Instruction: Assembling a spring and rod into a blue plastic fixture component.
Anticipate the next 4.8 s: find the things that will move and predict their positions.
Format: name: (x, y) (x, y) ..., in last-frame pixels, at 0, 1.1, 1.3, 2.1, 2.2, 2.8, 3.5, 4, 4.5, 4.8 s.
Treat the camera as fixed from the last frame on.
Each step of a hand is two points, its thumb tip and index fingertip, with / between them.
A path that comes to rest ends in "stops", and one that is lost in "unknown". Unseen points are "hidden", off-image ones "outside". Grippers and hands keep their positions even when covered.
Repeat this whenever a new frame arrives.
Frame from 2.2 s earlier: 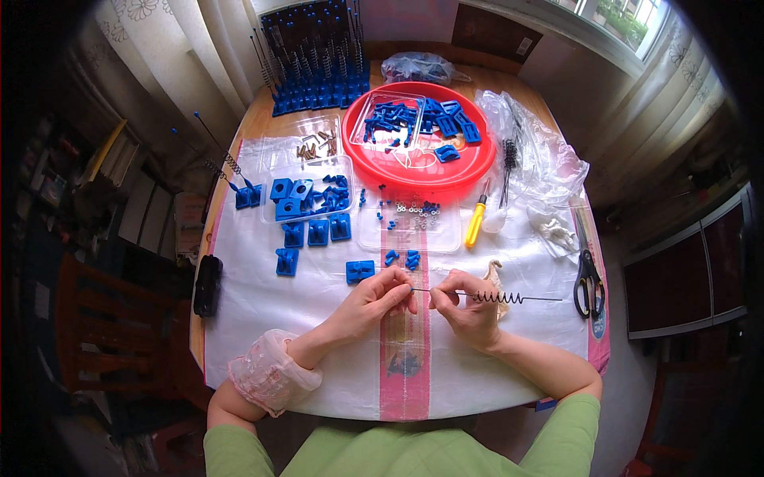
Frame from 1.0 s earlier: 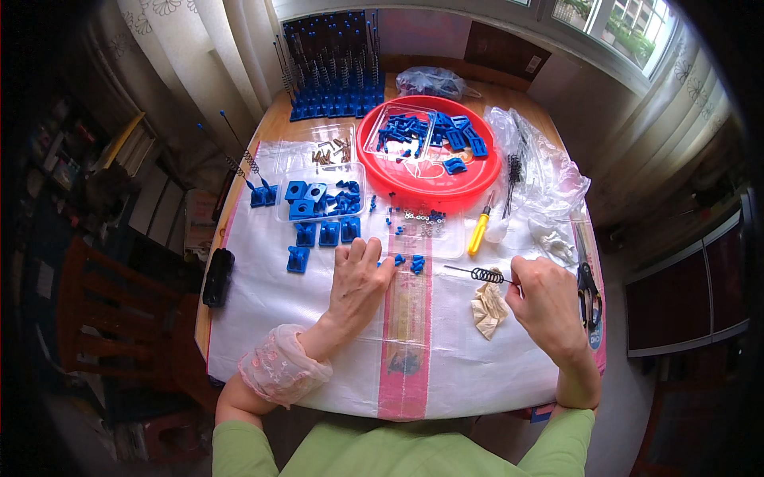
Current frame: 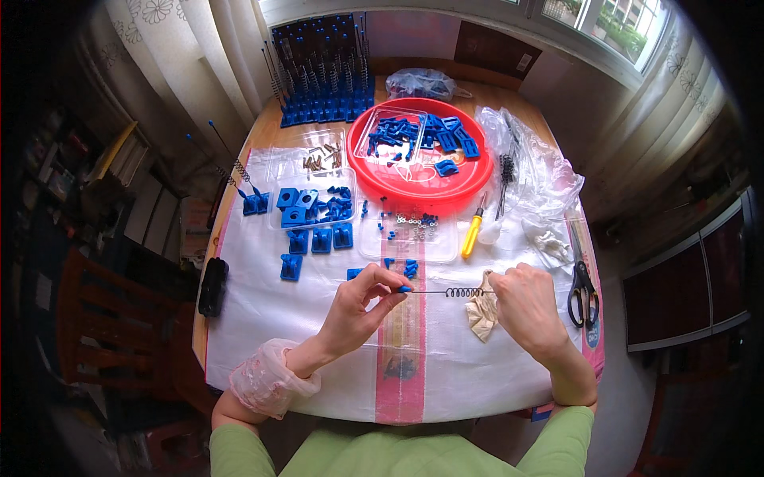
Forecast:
black coiled spring rod with blue tip: (464, 292) (464, 289) (462, 289) (437, 327) (437, 327) (434, 305) stops
small blue cone sleeve: (405, 290) (404, 292) (403, 291) (406, 321) (407, 321) hidden hidden hidden hidden hidden
crumpled beige cloth: (481, 310) (481, 310) (481, 310) (481, 310) (480, 297) (521, 255) (516, 248) (439, 247) (453, 265) (434, 274)
left hand: (401, 299)/(400, 287) (398, 297)/(399, 290) (397, 298)/(398, 291) (400, 324)/(408, 319) (400, 324)/(406, 318) (400, 316)/(403, 307) stops
right hand: (503, 290)/(501, 292) (503, 287)/(502, 287) (503, 286)/(503, 289) (489, 333)/(492, 333) (486, 325)/(489, 326) (510, 279)/(517, 281) (507, 271)/(503, 267) (449, 279)/(441, 266) (464, 277)/(456, 262) (452, 286)/(440, 270)

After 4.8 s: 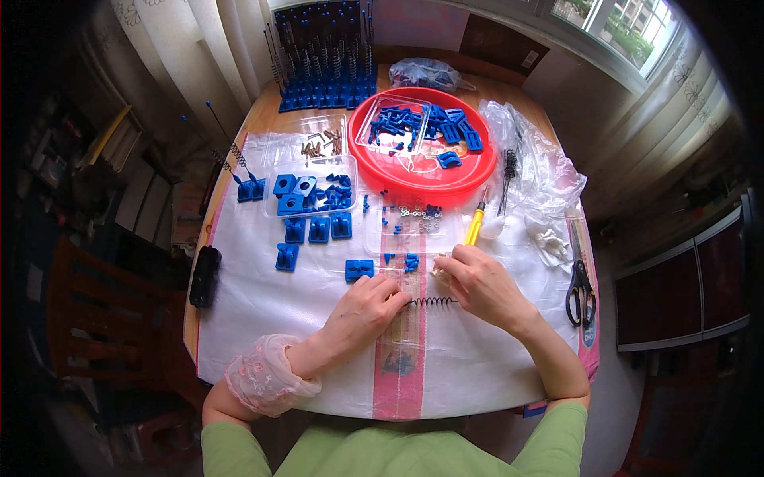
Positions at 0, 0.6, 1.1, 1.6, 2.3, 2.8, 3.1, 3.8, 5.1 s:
crumpled beige cloth: (439, 270) (497, 270) (461, 259) (497, 266) (537, 275) stops
small white glue bottle: (492, 227) (492, 227) (492, 227) (492, 227) (492, 227) (495, 229) (500, 221) (499, 247) (472, 274)
left hand: (399, 310)/(407, 299) (398, 309)/(406, 299) (398, 309)/(406, 298) (399, 310)/(408, 298) (403, 309)/(418, 292) (299, 228)/(301, 213) (331, 278)/(331, 262) (365, 284)/(360, 262) unknown
right hand: (454, 280)/(442, 264) (510, 281)/(507, 281) (469, 277)/(465, 275) (537, 267)/(533, 271) (492, 245)/(505, 209) (490, 239)/(497, 225) (501, 220)/(504, 217) (506, 245)/(487, 239) (475, 270)/(471, 275)

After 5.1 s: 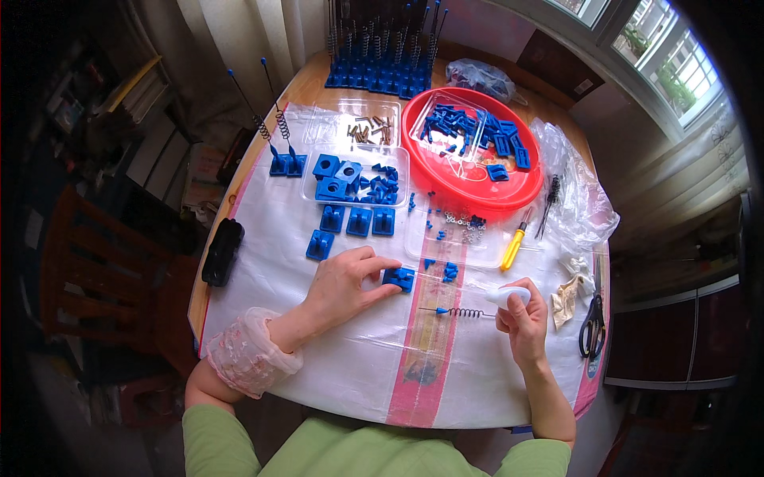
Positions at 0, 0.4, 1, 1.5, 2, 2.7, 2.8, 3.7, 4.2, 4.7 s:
right hand: (512, 291)/(505, 294) (511, 300)/(505, 297) (508, 308)/(506, 304) stops

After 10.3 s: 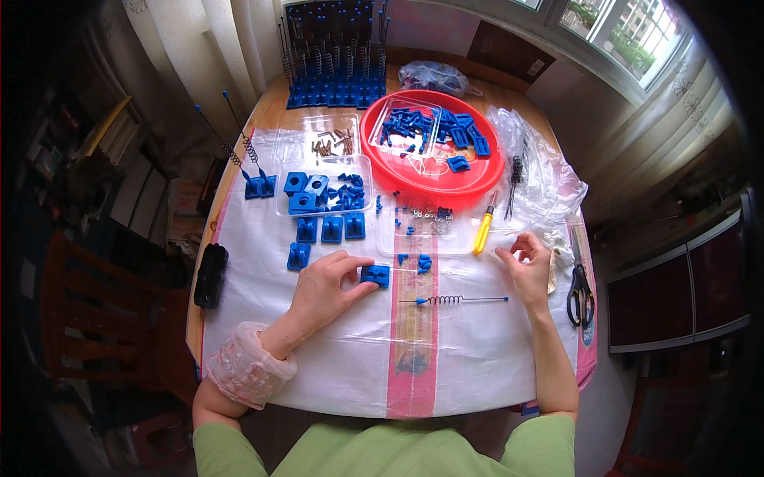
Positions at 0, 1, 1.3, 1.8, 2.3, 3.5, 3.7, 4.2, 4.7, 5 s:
black coiled spring rod with blue tip: (449, 301) (449, 301) (449, 301) (447, 300) (445, 316) (441, 287) (439, 283) (436, 274) (429, 268) (428, 273)
small blue cone sleeve: (421, 302) (421, 302) (421, 302) (421, 302) (415, 318) (406, 306) (406, 303) (406, 302) (403, 297) (402, 296)
left hand: (372, 287)/(371, 264) (372, 287)/(369, 260) (372, 287)/(369, 252) (361, 288)/(342, 262) (408, 330)/(407, 309) (401, 316)/(410, 303) (400, 313)/(407, 301) (398, 308)/(409, 298) (396, 304)/(408, 298) (395, 305)/(404, 294)
right hand: (497, 249)/(509, 241) (497, 251)/(508, 241) (512, 260)/(530, 239) (437, 310)/(443, 295) (430, 323)/(432, 312) (417, 310)/(408, 296) (416, 306)/(409, 295) (412, 299)/(407, 290) (409, 292)/(401, 276) (407, 292)/(402, 275)

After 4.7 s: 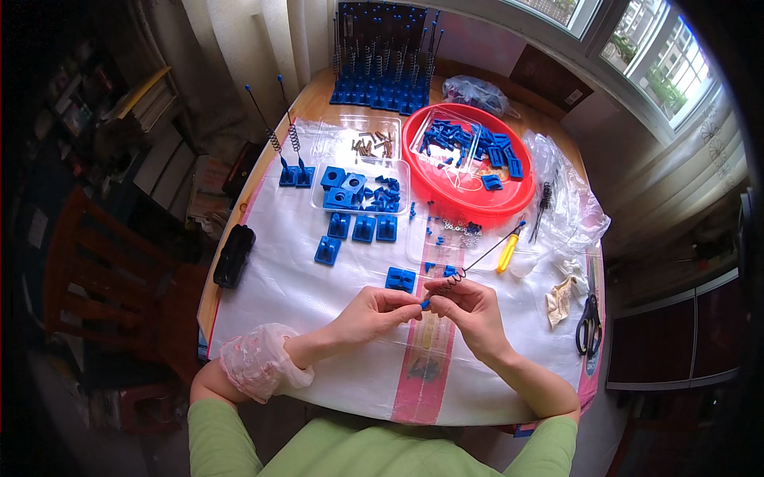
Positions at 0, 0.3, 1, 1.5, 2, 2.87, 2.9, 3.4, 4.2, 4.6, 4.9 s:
black coiled spring rod with blue tip: (454, 279) (452, 284) (456, 286) (454, 287) (470, 282) (455, 239) (450, 241) (429, 253) (425, 256) stops
small blue cone sleeve: (425, 304) (424, 302) (424, 301) (423, 304) (439, 298) (427, 264) (424, 264) (410, 271) hidden hidden hidden
left hand: (417, 310)/(428, 305) (416, 310)/(425, 301) (416, 310)/(423, 299) (415, 313)/(423, 302) (414, 306)/(402, 300) (396, 288)/(398, 268) stops
right hand: (433, 300)/(426, 283) (430, 300)/(428, 282) (431, 303)/(434, 285) (430, 305)/(434, 288) (444, 300)/(449, 280) (431, 261)/(436, 247) (427, 260)/(432, 246) (413, 268)/(418, 255) (412, 270)/(413, 256) stops

